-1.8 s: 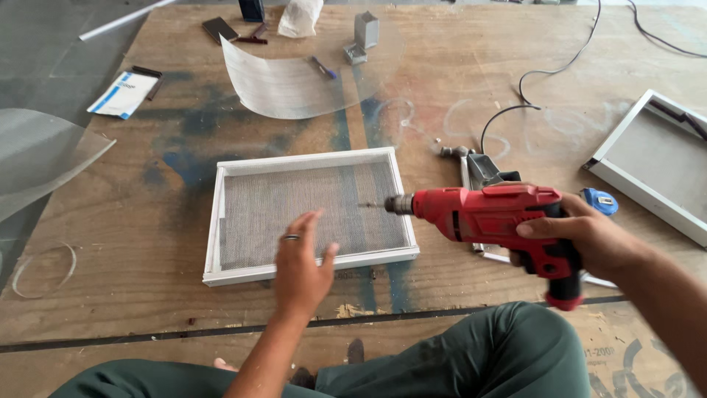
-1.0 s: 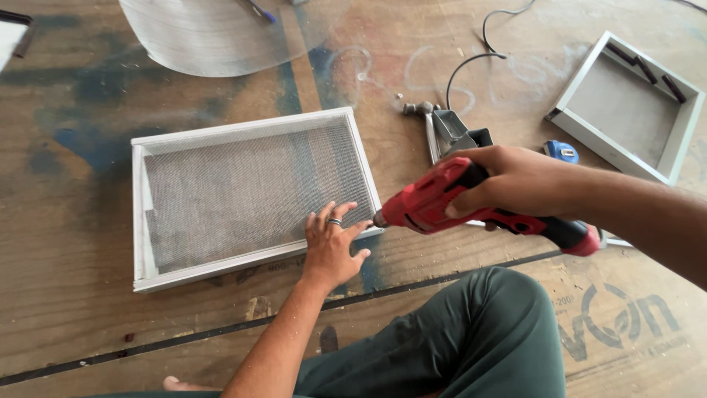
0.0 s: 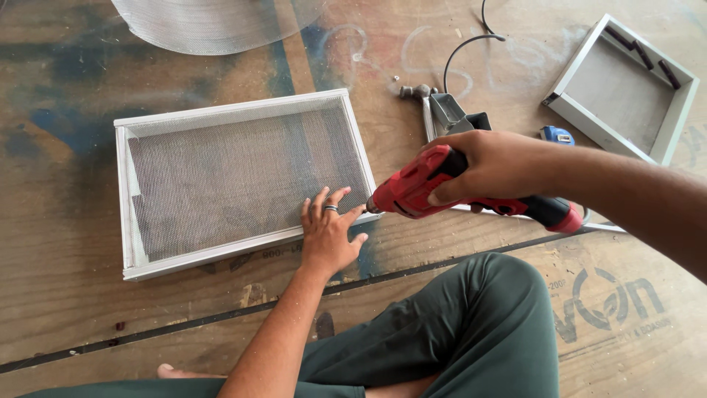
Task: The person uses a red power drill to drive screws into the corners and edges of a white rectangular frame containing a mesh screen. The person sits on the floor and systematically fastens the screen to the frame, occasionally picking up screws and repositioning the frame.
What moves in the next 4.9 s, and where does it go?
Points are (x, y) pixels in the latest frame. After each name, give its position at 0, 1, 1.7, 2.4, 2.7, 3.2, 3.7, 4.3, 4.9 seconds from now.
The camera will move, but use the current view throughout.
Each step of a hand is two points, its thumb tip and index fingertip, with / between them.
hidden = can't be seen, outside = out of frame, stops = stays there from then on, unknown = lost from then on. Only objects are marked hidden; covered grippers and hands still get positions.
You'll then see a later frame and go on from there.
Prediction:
red power drill: (436, 185) (423, 178) (399, 176) (387, 181) (383, 191) (393, 197) (403, 199) (397, 197) (484, 170)
left hand: (365, 239)/(364, 210) (366, 236)/(363, 208) (364, 142)/(398, 149) (361, 150)/(389, 138) (358, 159)/(386, 154) (359, 221)/(317, 162) (360, 218)/(313, 158) (358, 215)/(308, 156) (338, 215)/(325, 175)
right hand: (429, 202)/(426, 166) (425, 204)/(414, 168) (410, 203)/(404, 168) (408, 212)/(402, 174) (412, 220)/(396, 182) (420, 225)/(395, 184) (433, 224)/(393, 181) (426, 225)/(395, 187) (496, 174)/(483, 153)

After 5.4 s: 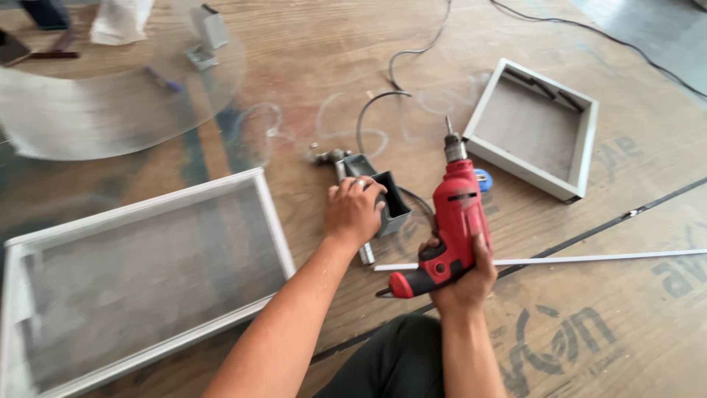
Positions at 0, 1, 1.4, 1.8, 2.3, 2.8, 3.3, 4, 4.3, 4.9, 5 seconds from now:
red power drill: (456, 221) (454, 217) (450, 216) (446, 219) (444, 217) (444, 217) (444, 217) (432, 217) (419, 211) (371, 234) (340, 249)
handful of black screws: hidden hidden hidden hidden hidden hidden (389, 204) (313, 258) (314, 258) (314, 258) hidden
left hand: (382, 205)/(383, 191) (376, 208)/(373, 194) (372, 203)/(371, 197) (371, 207)/(372, 198) (374, 206)/(377, 206) (371, 204)/(372, 204) (383, 211)/(382, 203) (310, 253)/(308, 244) (304, 254)/(304, 247) (232, 245)/(238, 241) (194, 270)/(203, 264)
right hand: (480, 237)/(457, 210) (475, 234)/(453, 211) (472, 233)/(450, 210) (468, 232)/(445, 213) (465, 231)/(441, 213) (464, 232)/(439, 212) (464, 230)/(440, 212) (453, 227)/(428, 210) (442, 228)/(417, 214) (392, 252)/(373, 235) (364, 273)/(350, 229)

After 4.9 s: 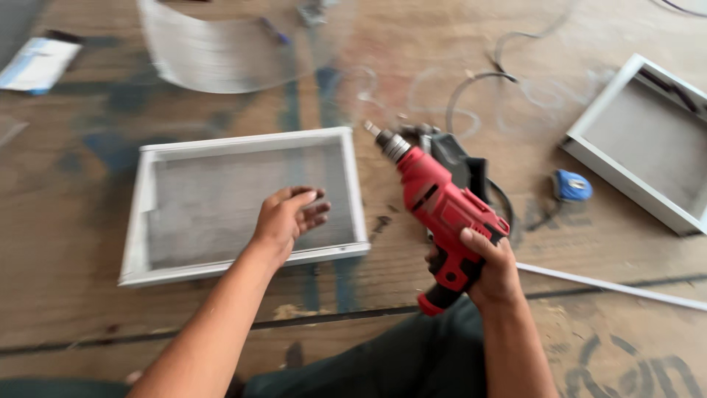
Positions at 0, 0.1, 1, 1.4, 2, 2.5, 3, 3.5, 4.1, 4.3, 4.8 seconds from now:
red power drill: (445, 212) (411, 219) (327, 255) (323, 226) (310, 224) (301, 224) (301, 224) (300, 226) (294, 221) (292, 220) (288, 224)
black screw: hidden hidden (247, 229) (269, 237) (288, 245) (289, 245) (290, 245) (289, 246) hidden hidden hidden
left hand: (308, 195)/(313, 192) (272, 208)/(280, 206) (230, 231)/(236, 226) (270, 245)/(269, 233) (293, 270)/(287, 242) (295, 268)/(287, 242) (296, 269)/(289, 242) (296, 268)/(289, 244) (266, 187)/(316, 204) (270, 185)/(312, 209) (274, 195)/(302, 209)
right hand: (466, 234)/(446, 214) (432, 247)/(425, 203) (340, 284)/(341, 232) (309, 243)/(315, 206) (301, 246)/(309, 206) (293, 248)/(301, 203) (294, 247)/(297, 200) (295, 250)/(296, 205) (283, 253)/(288, 214) (265, 251)/(282, 221) (267, 259)/(278, 218)

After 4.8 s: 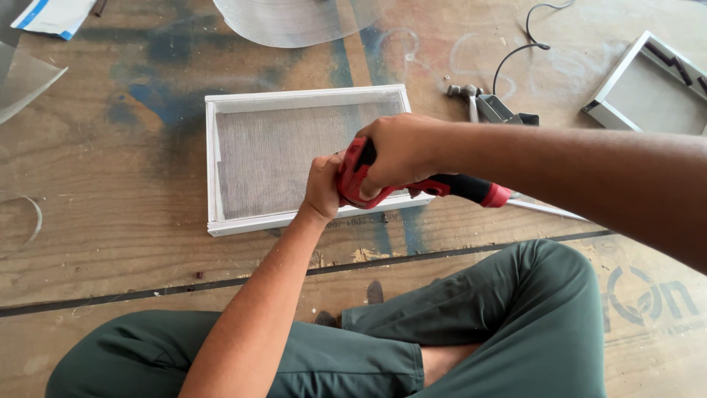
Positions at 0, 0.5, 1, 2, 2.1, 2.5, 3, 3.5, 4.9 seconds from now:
red power drill: (367, 174) (364, 176) (360, 175) (355, 174) (354, 174) (352, 172) (350, 174) (349, 172) (494, 152)
left hand: (343, 148)/(369, 162) (341, 155)/(361, 173) (339, 152)/(360, 165) (336, 152)/(352, 169) (336, 153)/(357, 163) (333, 153)/(354, 164) (331, 154)/(349, 169) (331, 155)/(348, 168) (387, 197)/(392, 176)
right hand: (369, 200)/(365, 166) (368, 200)/(368, 171) (364, 200)/(363, 166) (363, 197)/(356, 165) (364, 197)/(357, 163) (361, 197)/(355, 164) (359, 195)/(355, 174) (360, 196)/(353, 171) (516, 142)/(496, 136)

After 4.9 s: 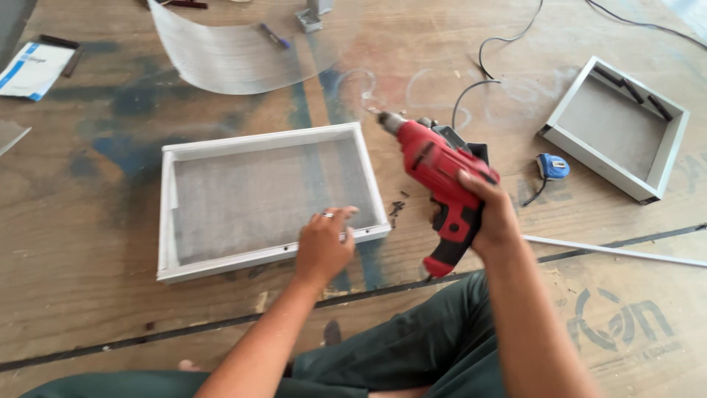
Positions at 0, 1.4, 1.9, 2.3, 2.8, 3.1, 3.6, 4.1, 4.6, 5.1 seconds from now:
red power drill: (444, 182) (287, 232) (268, 252) (261, 252) (262, 219) (251, 190) (301, 200) (348, 243) (480, 188) (464, 199)
black screw: hidden hidden (183, 225) (180, 223) (192, 219) (217, 227) hidden hidden hidden hidden
left hand: (351, 230)/(355, 210) (175, 231)/(177, 224) (161, 216)/(181, 210) (160, 215)/(180, 209) (182, 214)/(194, 215) (200, 210)/(207, 213) (280, 295)/(271, 282) (284, 305)/(281, 297) (389, 233)/(387, 223) (391, 211)/(384, 208)
right hand: (461, 173)/(446, 167) (295, 270)/(295, 202) (280, 283)/(278, 226) (270, 286)/(269, 228) (276, 248)/(257, 187) (251, 217)/(255, 172) (309, 222)/(301, 180) (354, 262)/(347, 225) (494, 202)/(484, 189) (478, 209)/(462, 201)

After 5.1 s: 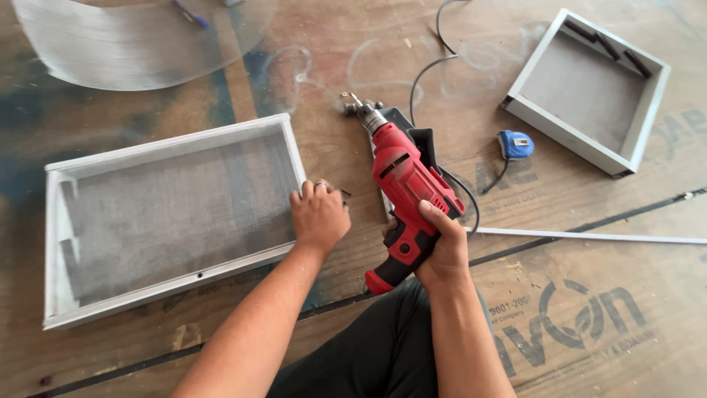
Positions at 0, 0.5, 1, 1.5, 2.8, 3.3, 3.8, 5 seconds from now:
red power drill: (411, 193) (348, 218) (285, 275) (292, 275) hidden hidden hidden (201, 246)
metal-handled hammer: (370, 144) (370, 144) (370, 144) (370, 144) (376, 155) (321, 4) outside hidden
black screw: hidden hidden (170, 268) (175, 269) hidden hidden hidden (85, 270)
left hand: (343, 207)/(336, 203) (201, 235)/(206, 242) (165, 261)/(170, 256) (165, 265)/(177, 263) unknown
right hand: (424, 205)/(411, 194) (361, 238)/(356, 205) (308, 303)/(294, 249) (317, 301)/(303, 249) (371, 180)/(378, 167) (345, 45)/(365, 25) (306, 135)/(310, 106) (243, 274)/(205, 210)

